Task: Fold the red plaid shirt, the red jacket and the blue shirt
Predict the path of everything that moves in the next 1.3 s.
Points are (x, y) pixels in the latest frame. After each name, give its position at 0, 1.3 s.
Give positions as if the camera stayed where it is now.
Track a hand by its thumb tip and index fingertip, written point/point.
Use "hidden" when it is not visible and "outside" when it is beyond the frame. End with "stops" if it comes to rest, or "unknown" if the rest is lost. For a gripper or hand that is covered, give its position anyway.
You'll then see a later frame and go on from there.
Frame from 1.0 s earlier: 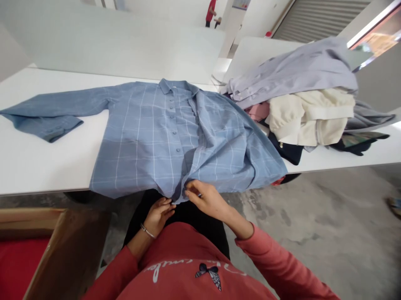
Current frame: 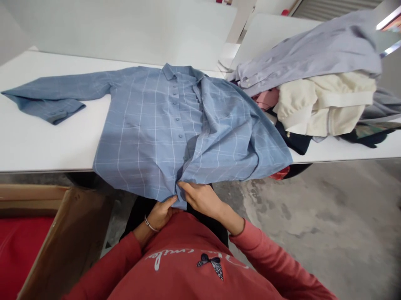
right hand: (184, 195)/(178, 185) (202, 148)/(188, 149)

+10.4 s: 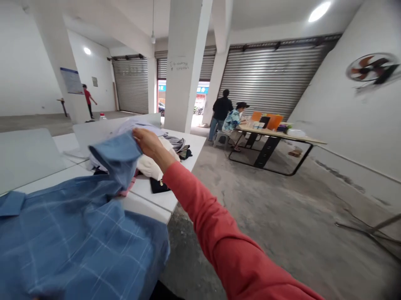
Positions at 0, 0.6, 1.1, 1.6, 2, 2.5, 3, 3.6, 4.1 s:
blue checked shirt: (72, 238) outside outside outside outside outside outside outside outside
right hand: (136, 131)/(133, 132) (175, 202)/(178, 208) (163, 238)/(173, 240) (181, 232)/(182, 237) (122, 208)/(129, 201) (124, 199)/(126, 197) (91, 203)/(97, 193) (126, 155)/(121, 157) (107, 137)/(81, 139)

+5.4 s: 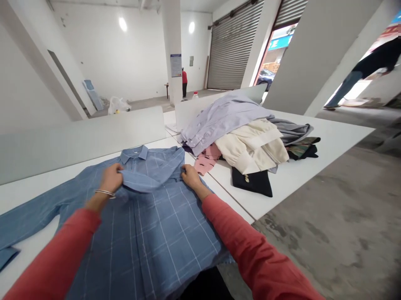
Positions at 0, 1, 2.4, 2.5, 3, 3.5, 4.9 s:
left hand: (119, 175)/(124, 171) (148, 169)/(148, 167) (130, 154)/(128, 147) (107, 166)/(105, 158) (89, 196)/(87, 186) (67, 187)/(66, 182) (109, 199)/(110, 190)

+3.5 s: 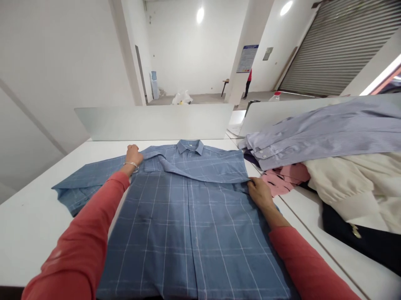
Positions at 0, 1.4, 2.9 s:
blue checked shirt: (189, 208) (184, 199) (190, 205)
left hand: (139, 156)/(138, 151) (165, 177)/(165, 170) (72, 194)/(59, 196)
right hand: (249, 184)/(245, 179) (249, 185)/(249, 175) (215, 187)/(215, 177)

